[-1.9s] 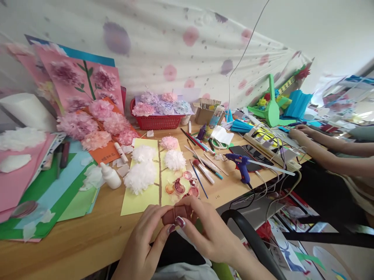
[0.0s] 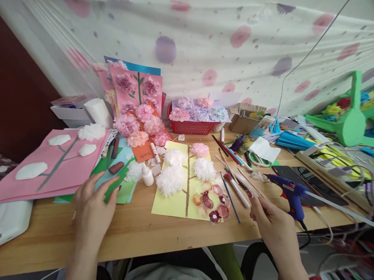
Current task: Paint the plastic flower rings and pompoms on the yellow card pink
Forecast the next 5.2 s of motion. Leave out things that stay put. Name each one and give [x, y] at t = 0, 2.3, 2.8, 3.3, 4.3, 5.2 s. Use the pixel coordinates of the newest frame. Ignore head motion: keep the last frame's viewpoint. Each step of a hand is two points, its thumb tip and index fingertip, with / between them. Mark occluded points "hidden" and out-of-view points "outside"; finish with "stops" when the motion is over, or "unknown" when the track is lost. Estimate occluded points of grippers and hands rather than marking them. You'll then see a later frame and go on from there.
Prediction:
thin blue paintbrush: [230, 198] [232, 187] [262, 194] [268, 195] [238, 193] [245, 197]
clear flower-shaped paint palette: [212, 202] [212, 202] [212, 202] [212, 202] [206, 210] [207, 203]
left hand: [115, 186]/[119, 179] [174, 206]/[161, 222] unknown
right hand: [248, 196]/[253, 216] [243, 202]/[236, 197] [254, 208]/[252, 202] [269, 205]/[254, 200] [248, 203]/[236, 211] [256, 200]/[249, 212]

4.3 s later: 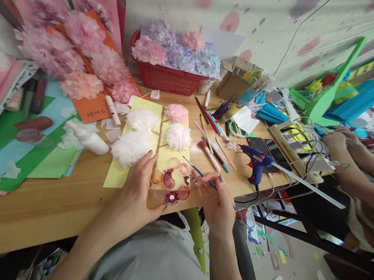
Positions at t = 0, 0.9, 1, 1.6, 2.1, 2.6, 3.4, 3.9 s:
thin blue paintbrush: [212, 184] [217, 178] [220, 182] [226, 193] [222, 194] [197, 174] [188, 173] [195, 176]
clear flower-shaped paint palette: [171, 182] [175, 174] [176, 174] [174, 171] [173, 172] [169, 174] stops
left hand: [161, 196]/[156, 156] [182, 192]/[168, 149] [182, 190]/[170, 150] [173, 191]/[163, 150] [177, 191]/[163, 153] [177, 189]/[163, 156] stops
right hand: [219, 176]/[204, 183] [228, 173]/[217, 184] [236, 171]/[223, 190] [192, 172]/[192, 195] [187, 169]/[190, 193] [169, 160]/[185, 185] [163, 165]/[183, 183] [167, 167]/[180, 187]

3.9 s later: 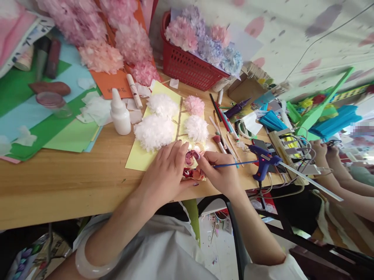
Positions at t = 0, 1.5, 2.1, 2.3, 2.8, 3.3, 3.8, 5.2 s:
thin blue paintbrush: [225, 165] [223, 175] [221, 170] [220, 172] [219, 162] [220, 170] stops

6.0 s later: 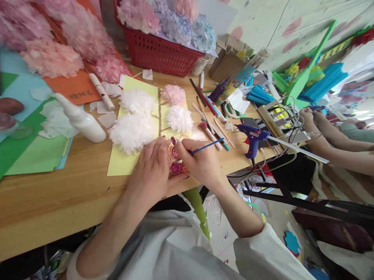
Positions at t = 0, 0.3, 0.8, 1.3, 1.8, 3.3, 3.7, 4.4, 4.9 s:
thin blue paintbrush: [200, 149] [203, 153] [212, 162] [214, 168] [217, 171] [208, 153] [204, 152] [205, 158] [201, 156]
right hand: [175, 141]/[192, 159] [177, 146]/[195, 163] [179, 154]/[195, 171] [182, 163]/[192, 171] [191, 158]/[197, 176] [176, 144]/[188, 169] [177, 140]/[189, 164] [178, 146]/[201, 167] [175, 145]/[192, 170]

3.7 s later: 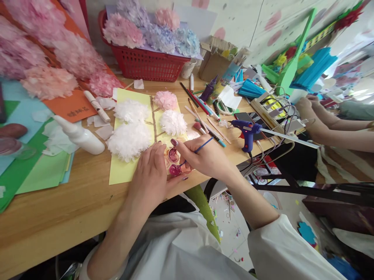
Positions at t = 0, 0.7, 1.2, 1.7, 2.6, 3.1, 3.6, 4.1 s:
thin blue paintbrush: [197, 151] [197, 157] [194, 156] [191, 154] [194, 155] [194, 158] [194, 153] [193, 143]
right hand: [170, 143]/[185, 165] [170, 148]/[195, 166] [168, 148]/[187, 170] [165, 147]/[184, 169] [170, 146]/[187, 168] [171, 147]/[188, 169] [170, 142]/[179, 165] [173, 131]/[181, 157]

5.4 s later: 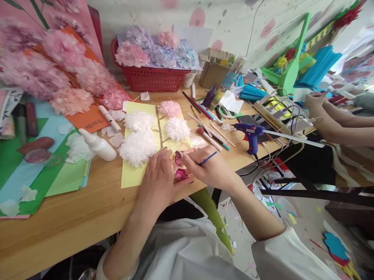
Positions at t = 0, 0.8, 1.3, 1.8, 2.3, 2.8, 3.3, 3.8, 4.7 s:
thin blue paintbrush: [201, 163] [200, 157] [198, 158] [199, 147] [212, 164] [217, 166] [215, 164] [212, 164] [212, 166]
right hand: [179, 151]/[197, 170] [177, 148]/[192, 169] [174, 148]/[193, 169] [177, 136]/[193, 159] [191, 161]/[201, 170] [198, 161]/[210, 173] [196, 157]/[208, 174] [193, 157]/[205, 172] [191, 164]/[205, 173]

